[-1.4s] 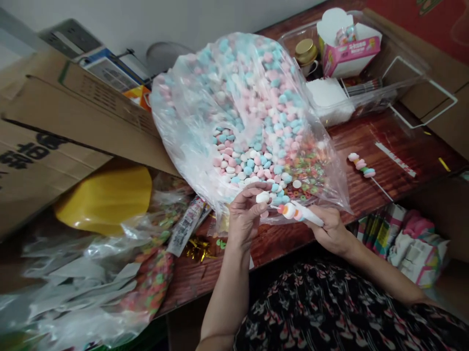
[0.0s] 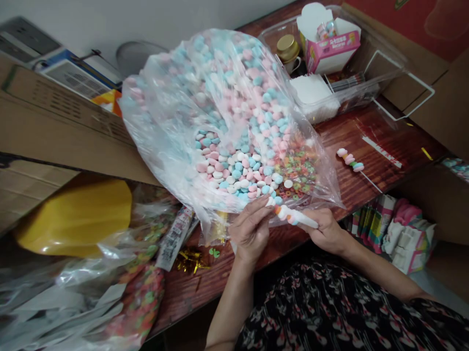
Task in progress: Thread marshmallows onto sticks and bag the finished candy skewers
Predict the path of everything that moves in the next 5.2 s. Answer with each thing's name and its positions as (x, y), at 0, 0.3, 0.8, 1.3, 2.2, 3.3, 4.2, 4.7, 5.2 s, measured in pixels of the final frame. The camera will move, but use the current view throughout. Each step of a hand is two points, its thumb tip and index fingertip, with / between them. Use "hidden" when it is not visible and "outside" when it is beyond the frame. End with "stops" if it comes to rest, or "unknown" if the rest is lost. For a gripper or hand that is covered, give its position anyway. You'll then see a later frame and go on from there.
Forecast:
bundle of white sticks: (306, 220) (307, 210) (294, 215) (328, 214) (404, 189) (370, 182) (367, 181) (367, 181) (387, 197)
marshmallow skewer: (287, 214) (287, 210) (284, 206) (301, 206) (333, 157) stops
white marshmallow: (270, 202) (277, 199) (276, 202) (290, 195) (333, 147) stops
left hand: (272, 212)/(274, 208) (272, 211)/(269, 198) (270, 193)/(276, 199) (284, 198)/(289, 186) (280, 215)/(285, 212) (265, 202)/(266, 195) (275, 199)/(272, 198) (287, 207)/(287, 205) (291, 205)/(289, 205)
right hand: (299, 225)/(300, 233) (296, 220)/(300, 230) (297, 222)/(299, 228) (314, 222)/(310, 226) (369, 178)/(360, 171) (343, 184)/(337, 180) (343, 185)/(336, 181) (343, 184)/(336, 181) (339, 194)/(332, 187)

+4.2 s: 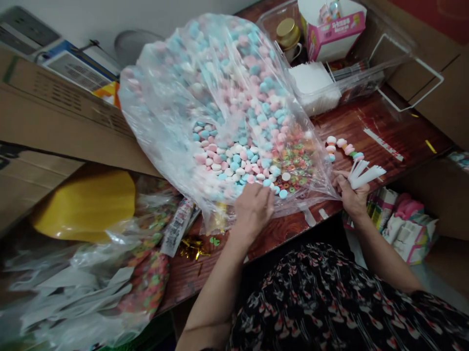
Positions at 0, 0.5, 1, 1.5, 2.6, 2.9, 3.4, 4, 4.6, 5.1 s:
bundle of white sticks: (364, 175) (364, 174) (383, 190) (312, 190) (303, 201) (299, 200) (305, 208) (302, 204) (350, 185) (330, 199)
marshmallow skewer: hidden hidden hidden hidden (291, 199) (287, 199) (281, 207) (280, 202) (322, 186) (312, 198)
blue marshmallow: hidden hidden (286, 195) (288, 197) (279, 190) (273, 191) (266, 186) (266, 190) (324, 188) (315, 200)
left hand: (272, 191)/(270, 190) (284, 199)/(285, 198) (286, 197)/(285, 197) (288, 200)/(286, 189) (275, 193)/(275, 186) (274, 197)/(271, 188) (269, 199)/(269, 193) (268, 196)/(261, 182) (294, 196)/(297, 189) (292, 193)/(290, 190)
right hand: (340, 178)/(334, 174) (340, 177)/(333, 174) (335, 187)/(328, 180) (299, 205)/(296, 206) (298, 211)/(304, 224) (294, 210)/(302, 223) (292, 219)/(289, 222) (291, 212)/(286, 217) (323, 195)/(322, 205) (318, 208)/(321, 217)

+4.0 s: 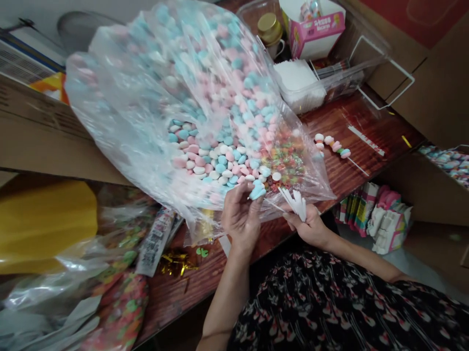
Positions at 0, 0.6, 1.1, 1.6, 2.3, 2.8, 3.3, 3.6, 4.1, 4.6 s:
bundle of white sticks: (295, 204) (341, 181) (322, 196) (303, 206) (307, 207) (340, 187) (322, 200) stops
marshmallow skewer: (273, 204) (314, 184) (304, 197) (290, 200) (292, 204) (313, 187) (301, 199) stops
blue marshmallow: (257, 192) (316, 186) (308, 199) (298, 201) (299, 206) (314, 189) (303, 199) stops
yellow candy ring: hidden hidden (280, 189) (271, 195) (292, 204) (311, 186) (298, 198) stops
left hand: (260, 198)/(251, 185) (286, 197)/(289, 189) (284, 194)/(282, 191) (274, 200)/(273, 195) (295, 206)/(292, 204) (247, 192)/(241, 187) (253, 191)/(251, 181) (251, 194)/(251, 193) (243, 190)/(246, 189) (229, 179)/(234, 179)
right hand: (285, 214)/(280, 219) (316, 194)/(315, 204) (312, 206)/(314, 216) (307, 210)/(306, 217) (304, 212)/(306, 221) (313, 197)/(313, 208) (305, 207)/(308, 217) (304, 207)/(308, 217) (308, 206)/(311, 217) (305, 207)/(307, 216)

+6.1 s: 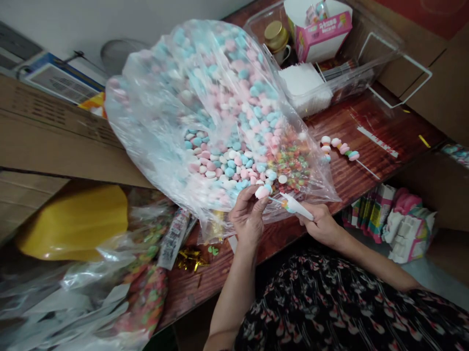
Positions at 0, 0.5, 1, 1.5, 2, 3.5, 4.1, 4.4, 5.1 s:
bundle of white sticks: (300, 209) (309, 212) (314, 207) (338, 189) (337, 188) (322, 210) (314, 209) (316, 210) (340, 201)
marshmallow skewer: (284, 204) (284, 208) (290, 205) (312, 186) (317, 187) (304, 202) (300, 200) (297, 202) (315, 197)
blue marshmallow: (290, 207) (290, 210) (297, 208) (318, 190) (323, 190) (313, 203) (307, 204) (306, 204) (325, 199)
pink marshmallow: (262, 193) (265, 192) (280, 199) (306, 183) (312, 184) (300, 200) (295, 197) (294, 200) (311, 195)
orange candy ring: hidden hidden hidden hidden hidden (282, 194) (283, 191) (283, 198) (301, 193)
left hand: (266, 199)/(257, 188) (266, 199)/(262, 193) (280, 208)/(277, 197) (282, 199)/(285, 188) (298, 192)/(293, 191) (283, 197)/(283, 196) (284, 198)/(285, 192) (279, 198)/(277, 194) (275, 215)/(278, 214)
right hand: (300, 216)/(301, 224) (295, 218)/(298, 229) (303, 215)/(304, 224) (321, 200)/(317, 204) (328, 198)/(331, 208) (330, 213)/(313, 208) (319, 215)/(311, 217) (320, 216)/(309, 217) (334, 208)/(327, 208)

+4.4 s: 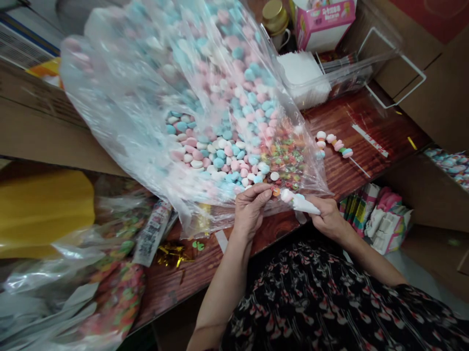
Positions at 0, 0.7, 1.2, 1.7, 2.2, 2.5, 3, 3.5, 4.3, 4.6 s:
bundle of white sticks: (308, 206) (332, 197) (344, 196) (309, 206) (332, 193) (327, 198) (329, 195) (329, 197) (316, 208) (308, 206)
marshmallow skewer: (290, 197) (308, 192) (313, 191) (289, 199) (309, 188) (305, 188) (308, 187) (308, 189) (294, 200) (288, 199)
blue marshmallow: (298, 200) (317, 195) (321, 195) (300, 200) (318, 191) (314, 191) (315, 190) (316, 193) (303, 202) (296, 203)
pink marshmallow: (287, 195) (304, 190) (309, 189) (287, 198) (306, 186) (301, 187) (304, 185) (304, 188) (291, 198) (287, 198)
orange candy ring: (276, 192) (294, 188) (300, 185) (275, 197) (295, 183) (291, 184) (295, 182) (295, 185) hidden hidden
left hand: (271, 193)/(270, 188) (266, 210)/(270, 209) (277, 191)/(278, 192) (270, 201)/(270, 197) (272, 206)/(274, 207) (281, 185)/(284, 187) (286, 189)/(287, 189) (286, 186)/(289, 188) (282, 198)/(281, 191) (283, 197)/(284, 197)
right hand: (311, 211)/(301, 213) (326, 204)/(319, 204) (321, 205)/(317, 201) (313, 209)/(299, 207) (322, 199)/(319, 201) (321, 201)/(316, 204) (323, 200)/(318, 202) (323, 202)/(318, 203) (310, 211)/(306, 216) (301, 210)/(300, 217)

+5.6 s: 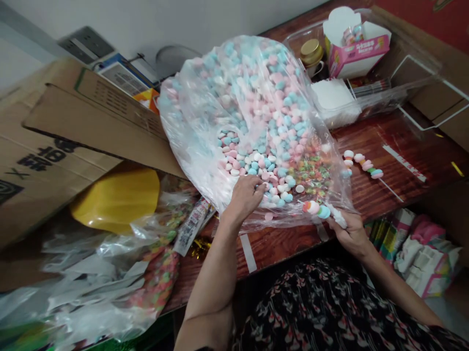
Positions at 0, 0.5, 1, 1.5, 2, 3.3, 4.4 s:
bundle of white sticks: (339, 217) (330, 222) (324, 218) (318, 221) (320, 215) (396, 166) (373, 198)
marshmallow skewer: (316, 209) (309, 213) (303, 207) (304, 206) (302, 205) (373, 158) (379, 157)
blue marshmallow: (324, 212) (317, 215) (314, 210) (315, 211) (311, 209) (383, 164) (387, 161)
pink marshmallow: (313, 208) (306, 212) (301, 206) (302, 205) (301, 205) (374, 158) (378, 155)
white marshmallow: hidden hidden (282, 194) (284, 194) (291, 196) (366, 152) (369, 150)
orange candy ring: (306, 207) (300, 209) (294, 203) (296, 203) (295, 202) hidden hidden
left hand: (264, 186)/(264, 191) (269, 193)/(269, 189) (283, 201)/(277, 189) (285, 201)/(280, 191) (289, 205)/(295, 200) (297, 199)/(300, 197) (285, 196)/(290, 192)
right hand: (329, 222)/(323, 222) (329, 225)/(321, 227) (324, 221)/(316, 223) (328, 227)/(319, 227) (322, 220)/(320, 226) (398, 174)/(393, 167) (354, 199)/(346, 201)

